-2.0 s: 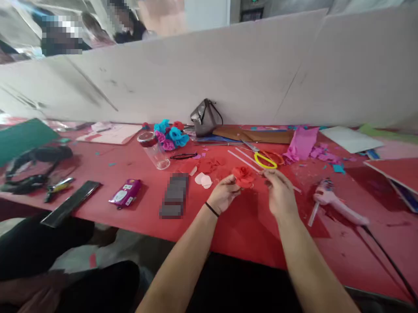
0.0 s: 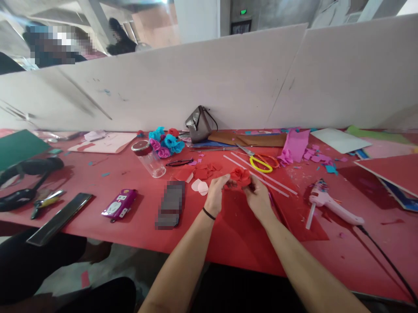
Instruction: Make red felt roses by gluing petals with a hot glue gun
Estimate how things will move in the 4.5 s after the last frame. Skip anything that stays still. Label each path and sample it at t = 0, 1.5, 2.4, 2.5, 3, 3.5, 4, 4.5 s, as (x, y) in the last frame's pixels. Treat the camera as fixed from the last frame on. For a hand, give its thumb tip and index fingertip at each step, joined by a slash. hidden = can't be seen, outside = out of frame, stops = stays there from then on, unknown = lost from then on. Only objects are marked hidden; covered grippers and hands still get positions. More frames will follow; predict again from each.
left hand: (230, 175)/(236, 186) (240, 183)/(238, 183) (230, 184)/(233, 182) (230, 184)/(234, 181) (230, 184)/(235, 180) (231, 184)/(237, 181) (230, 185)/(235, 180) (231, 181)/(232, 184)
right hand: (242, 185)/(239, 181) (238, 185)/(236, 184) (246, 177)/(244, 177) (246, 177)/(244, 176) (248, 177)/(245, 178) (249, 176)/(247, 180) (247, 176)/(246, 178) (247, 176)/(247, 176)

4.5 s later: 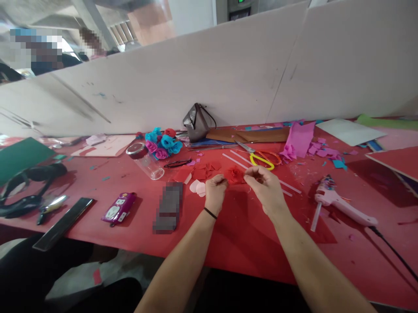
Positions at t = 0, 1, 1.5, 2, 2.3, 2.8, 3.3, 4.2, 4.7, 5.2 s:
red felt rose: (235, 177) (236, 177) (238, 178) (239, 178) (236, 175) (234, 177) (234, 177) (240, 184) (238, 183) (237, 180)
left hand: (229, 182)/(230, 185) (229, 186)/(231, 188) (229, 184)/(235, 183) (229, 183)/(235, 182) (229, 184)/(233, 185) (232, 183)/(234, 183) (228, 184)/(230, 184) (235, 187)/(238, 190) (235, 187)/(236, 190) (229, 185)/(233, 185)

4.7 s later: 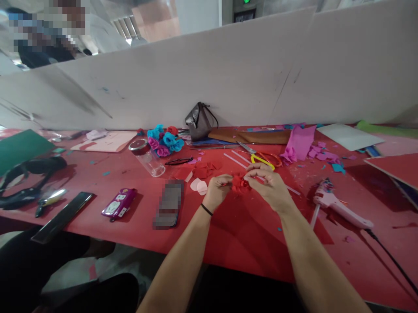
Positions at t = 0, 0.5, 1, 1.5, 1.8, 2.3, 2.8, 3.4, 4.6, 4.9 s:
left hand: (237, 186)/(237, 190) (230, 185)/(234, 185) (232, 185)/(235, 182) (237, 184)/(237, 186) (236, 186)/(239, 188) (230, 184)/(235, 181) (238, 185)/(238, 186) (233, 184)/(234, 184) stops

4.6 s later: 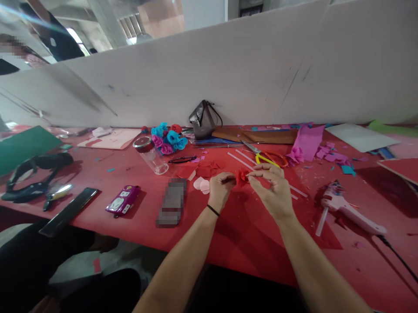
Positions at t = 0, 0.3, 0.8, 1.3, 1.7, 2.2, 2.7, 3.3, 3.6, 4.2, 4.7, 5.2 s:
left hand: (234, 183)/(238, 180) (234, 183)/(237, 181) (236, 184)/(240, 182) (237, 183)/(239, 182) (238, 183)/(239, 182) (235, 181)/(237, 180) (232, 183)/(236, 180) (231, 181)/(235, 179) (234, 184)/(237, 183) (236, 183)/(238, 180) (243, 180)/(241, 180) (244, 183)/(240, 180)
right hand: (250, 178)/(247, 178) (251, 177)/(248, 178) (252, 175)/(250, 178) (250, 178)/(248, 178) (252, 176)/(249, 178) (252, 177)/(251, 175) (246, 182)/(243, 184) (244, 185)/(240, 185) (257, 175)/(255, 176) (243, 180)/(250, 171) (244, 180)/(249, 170) (244, 184)/(239, 182)

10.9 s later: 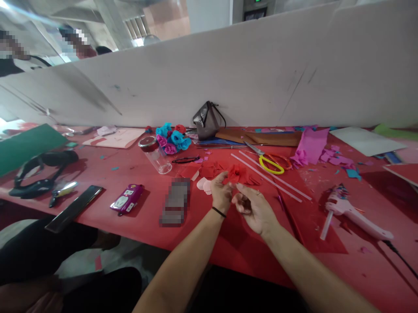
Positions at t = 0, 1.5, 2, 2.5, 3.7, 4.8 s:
left hand: (235, 182)/(233, 178) (236, 182)/(236, 179) (242, 178)/(239, 182) (243, 179)/(243, 183) (241, 185)/(244, 184) (242, 185)/(246, 184)
right hand: (237, 185)/(233, 189) (242, 184)/(244, 192) (243, 180)/(245, 191) (250, 181)/(246, 189) (253, 179)/(254, 182) (255, 178)/(256, 180)

